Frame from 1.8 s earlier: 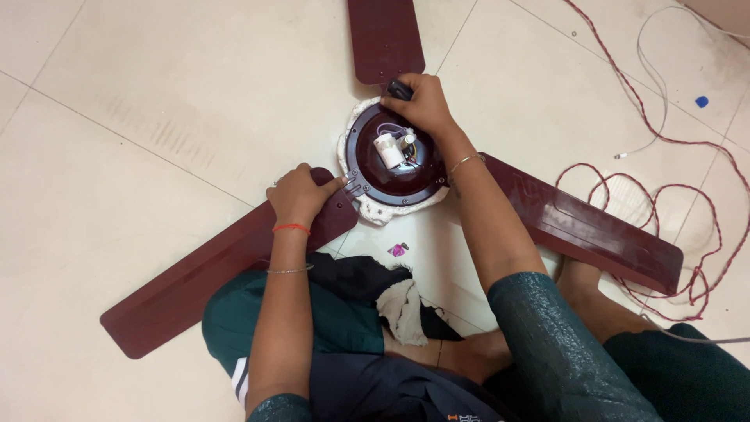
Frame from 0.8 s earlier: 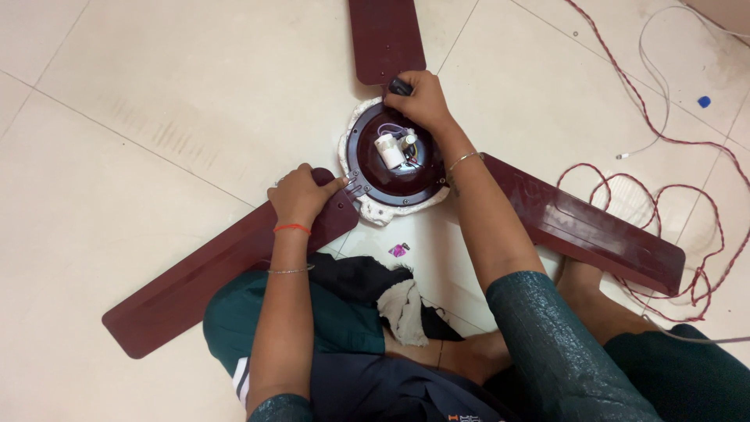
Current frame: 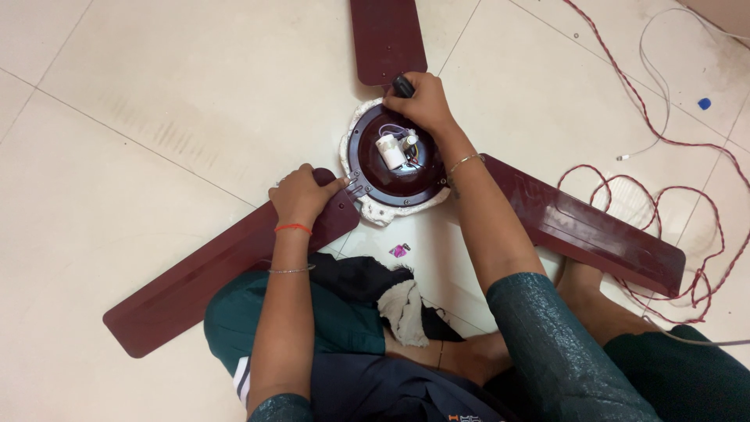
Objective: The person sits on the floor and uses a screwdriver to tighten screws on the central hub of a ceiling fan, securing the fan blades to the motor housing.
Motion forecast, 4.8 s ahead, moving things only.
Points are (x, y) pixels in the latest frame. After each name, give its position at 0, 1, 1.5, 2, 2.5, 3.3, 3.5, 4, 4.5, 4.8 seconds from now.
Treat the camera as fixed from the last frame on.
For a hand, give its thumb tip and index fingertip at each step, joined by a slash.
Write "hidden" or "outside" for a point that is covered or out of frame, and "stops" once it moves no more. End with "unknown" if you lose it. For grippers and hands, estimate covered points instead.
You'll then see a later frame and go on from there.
black-handled screwdriver: (402, 87) (404, 85) (404, 87) (402, 88) (404, 86) (403, 84) (429, 60) (418, 71) (410, 74) (411, 74)
right hand: (387, 102)/(393, 99) (394, 93)/(397, 95) (391, 99)/(397, 101) (389, 104)/(395, 103) (388, 100)/(396, 100) (401, 86)/(397, 91) (411, 61)/(414, 43) (410, 64)/(432, 33) (410, 68)/(427, 40) (411, 67)/(426, 40)

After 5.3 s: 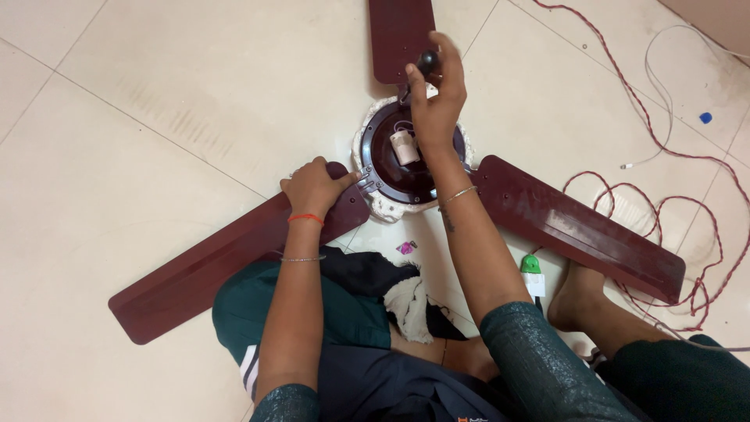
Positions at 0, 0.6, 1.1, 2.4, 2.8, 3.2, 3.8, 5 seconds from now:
right hand: (410, 66)/(429, 40) (400, 67)/(412, 38) (404, 63)/(421, 35) (403, 60)/(413, 35) (402, 58)/(423, 28) (408, 60)/(423, 34) (408, 61)/(421, 28) (416, 61)/(438, 25)

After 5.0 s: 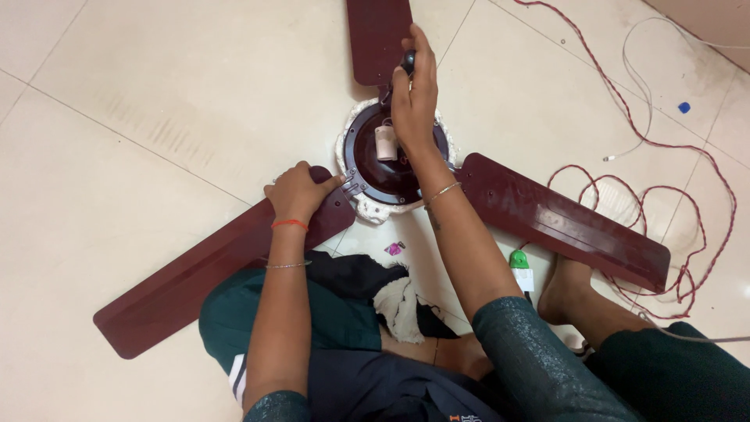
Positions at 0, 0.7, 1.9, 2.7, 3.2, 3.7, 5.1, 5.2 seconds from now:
black-handled screwdriver: (404, 68) (401, 74) (406, 77) (403, 68) (398, 70) (388, 69) (405, 84) (404, 80)
right hand: (399, 64)/(418, 28) (387, 70)/(416, 24) (383, 65)/(418, 28) (396, 66)/(412, 26) (388, 73)/(401, 31) (382, 74)/(394, 32) (380, 72)/(403, 53) (383, 70)/(409, 45)

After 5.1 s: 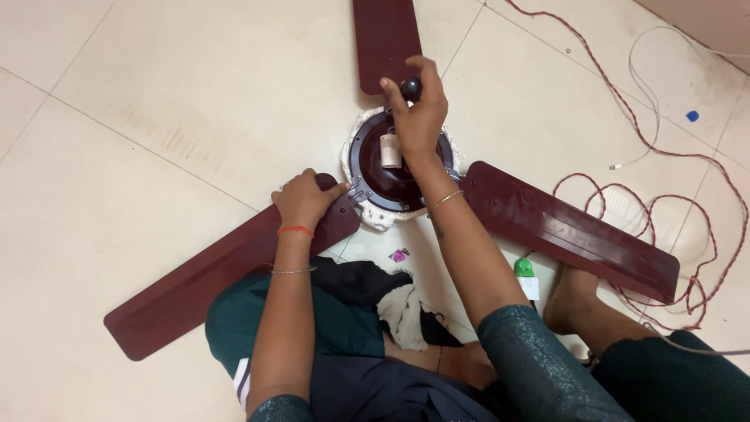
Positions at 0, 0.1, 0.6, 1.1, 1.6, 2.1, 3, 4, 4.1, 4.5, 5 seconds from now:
black-handled screwdriver: (407, 91) (406, 87) (407, 83) (396, 85) (402, 80) (395, 86) (401, 81) (406, 80) (410, 81) (410, 78) (396, 78)
right hand: (382, 80)/(404, 61) (385, 78)/(410, 54) (400, 82)/(412, 42) (385, 82)/(402, 49) (391, 78)/(413, 35) (377, 79)/(390, 55) (386, 76)/(400, 50) (397, 77)/(412, 38) (401, 76)/(417, 44) (402, 68)/(426, 40) (387, 77)/(401, 34)

